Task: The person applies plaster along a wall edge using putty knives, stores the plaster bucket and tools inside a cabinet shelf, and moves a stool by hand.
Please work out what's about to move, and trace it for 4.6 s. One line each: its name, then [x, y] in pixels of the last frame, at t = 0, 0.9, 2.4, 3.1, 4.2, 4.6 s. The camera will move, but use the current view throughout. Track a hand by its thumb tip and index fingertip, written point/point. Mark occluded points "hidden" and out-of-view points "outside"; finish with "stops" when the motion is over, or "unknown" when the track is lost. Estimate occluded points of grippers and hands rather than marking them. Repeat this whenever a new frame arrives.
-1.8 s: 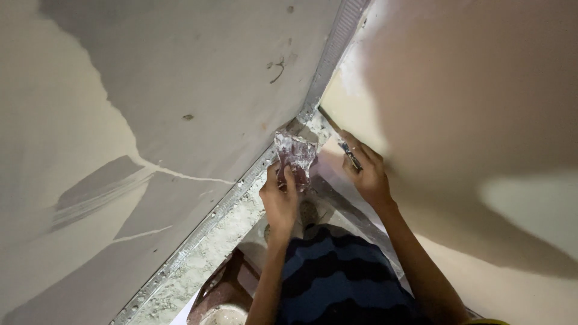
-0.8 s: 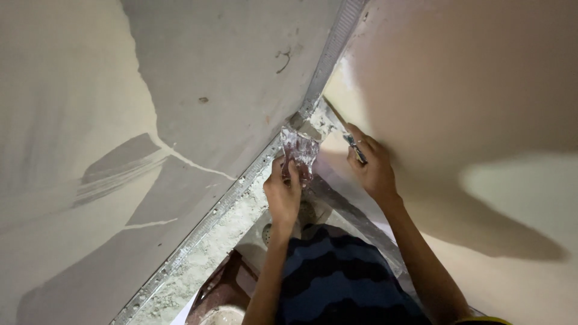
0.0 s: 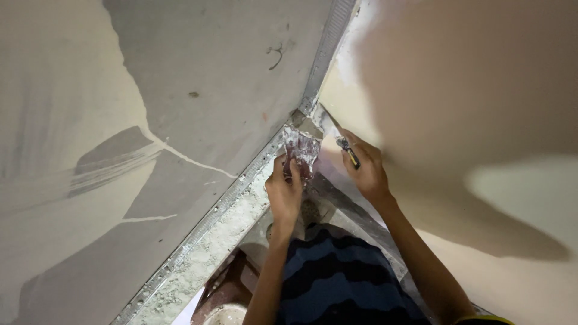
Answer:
right hand: [342, 151]/[344, 129] [351, 152]/[356, 135] [346, 146]/[349, 126] [344, 147]/[350, 131] [345, 155]/[349, 140] [342, 149]/[349, 135]

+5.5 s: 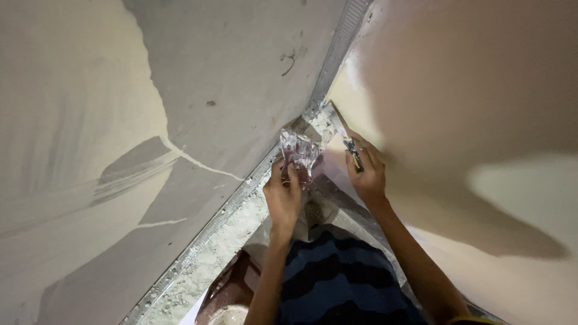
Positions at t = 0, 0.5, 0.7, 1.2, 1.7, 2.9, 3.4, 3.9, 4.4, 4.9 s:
putty knife with black and yellow handle: [346, 139] [350, 140] [348, 141] [350, 140] [356, 136] [332, 196] [342, 194] [344, 193] [346, 199] [358, 237]
maroon plaster scraper: [299, 157] [303, 155] [305, 154] [307, 154] [309, 157] [308, 186] [297, 189] [300, 187] [290, 191] [299, 215]
left hand: [290, 167]/[287, 160] [294, 163]/[291, 155] [296, 162]/[291, 153] [298, 162]/[295, 155] [301, 165]/[298, 160] [305, 207]/[306, 198] [299, 205]/[294, 201] [299, 207]/[295, 201] [285, 205]/[280, 194] [279, 207]/[282, 199]
right hand: [347, 154]/[352, 139] [351, 153]/[358, 136] [352, 155]/[356, 139] [353, 152]/[357, 133] [360, 152]/[366, 135] [336, 215]/[329, 211] [350, 210]/[342, 197] [345, 212]/[341, 206] [360, 215]/[345, 216] [382, 237]/[372, 242]

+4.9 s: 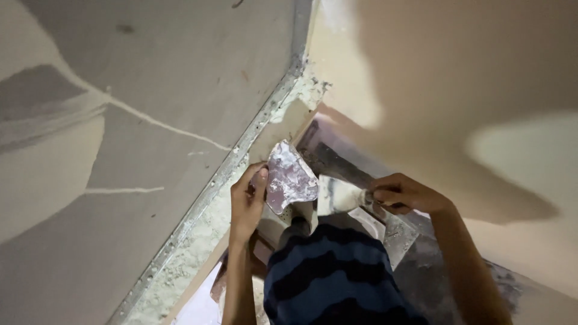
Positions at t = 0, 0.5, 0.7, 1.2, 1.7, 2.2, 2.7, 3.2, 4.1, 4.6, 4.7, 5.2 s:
putty knife with black and yellow handle: [354, 196] [345, 206] [344, 200] [343, 197] [339, 191] [331, 162] [347, 131] [342, 110] [342, 105] [342, 99] [344, 100] [348, 105]
maroon plaster scraper: [289, 178] [285, 192] [285, 188] [284, 194] [283, 209] [274, 216] [270, 197] [294, 178] [294, 172] [289, 190] [289, 193] [298, 196]
left hand: [267, 171]/[271, 163] [272, 179]/[278, 175] [272, 174]/[276, 168] [271, 179]/[275, 171] [273, 192]/[278, 184] [268, 204]/[271, 193] [253, 186]/[256, 181] [277, 169]/[280, 164] [275, 162]/[278, 158] [271, 181]/[274, 175] [272, 185]/[274, 177] [281, 188]/[285, 182]
right hand: [379, 194]/[369, 200] [363, 196]/[362, 196] [359, 190]/[358, 190] [360, 188]/[357, 190] [354, 182]/[353, 183] [348, 158]/[343, 157] [344, 154]/[353, 134] [343, 124]/[351, 110] [345, 120]/[352, 106] [347, 115]/[354, 104] [347, 118]/[355, 106] [351, 119]/[359, 107]

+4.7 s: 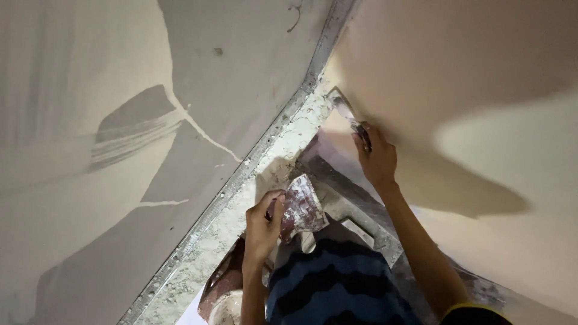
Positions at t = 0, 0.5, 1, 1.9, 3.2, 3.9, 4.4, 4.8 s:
maroon plaster scraper: [300, 208] [308, 210] [309, 174] [309, 146] [305, 145] [304, 146] [308, 148] [311, 149]
left hand: [284, 199]/[285, 191] [292, 202]/[295, 196] [294, 173]/[291, 165] [304, 149]/[296, 138] [301, 151]/[291, 139] [299, 151]/[290, 144] [301, 153]/[291, 142] [304, 154]/[294, 143]

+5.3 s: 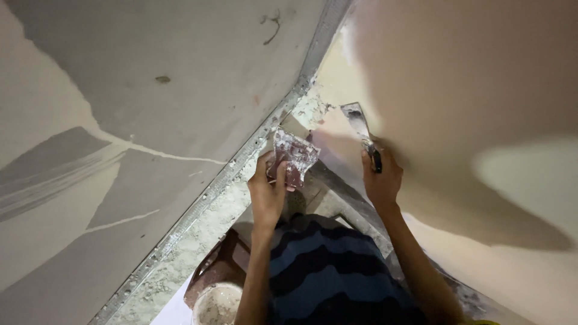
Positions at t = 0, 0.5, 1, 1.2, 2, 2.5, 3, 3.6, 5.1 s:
putty knife with black and yellow handle: [364, 137] [358, 144] [354, 141] [357, 149] [307, 235] [250, 320] [236, 297] stops
maroon plaster scraper: [293, 159] [299, 161] [300, 165] [300, 168] [263, 266] outside outside stops
left hand: [285, 162]/[276, 151] [291, 163]/[282, 152] [292, 168]/[282, 159] [292, 173]/[283, 165] [256, 277]/[249, 270] outside outside stops
right hand: [364, 151]/[374, 142] [360, 156]/[368, 146] [355, 153]/[361, 141] [357, 163]/[365, 153] [318, 250]/[316, 241] [255, 323]/[256, 314] [241, 301]/[242, 296] [240, 305]/[243, 298] [237, 305]/[239, 297]

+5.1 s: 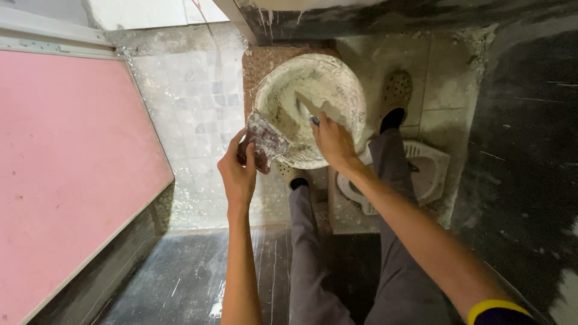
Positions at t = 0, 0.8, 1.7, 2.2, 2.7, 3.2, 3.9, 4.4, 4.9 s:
putty knife with black and yellow handle: [312, 117] [305, 130] [304, 119] [307, 134] [339, 157] [354, 163] [365, 134] [315, 116] [309, 131]
maroon plaster scraper: [264, 143] [258, 146] [264, 141] [259, 144] [285, 151] [287, 147] [275, 142] [250, 145] [250, 145]
left hand: [251, 145]/[246, 128] [242, 148]/[239, 133] [251, 141]/[247, 126] [243, 146]/[240, 130] [270, 153]/[265, 137] [268, 152]/[263, 136] [256, 149]/[251, 135] [233, 151]/[228, 142] [234, 152]/[229, 141]
right hand: [312, 125]/[320, 119] [315, 137]/[316, 132] [308, 126]/[312, 114] [318, 141]/[318, 136] [354, 174]/[355, 158] [363, 181]/[367, 163] [378, 159]/[379, 150] [319, 125]/[322, 118] [317, 138]/[320, 132]

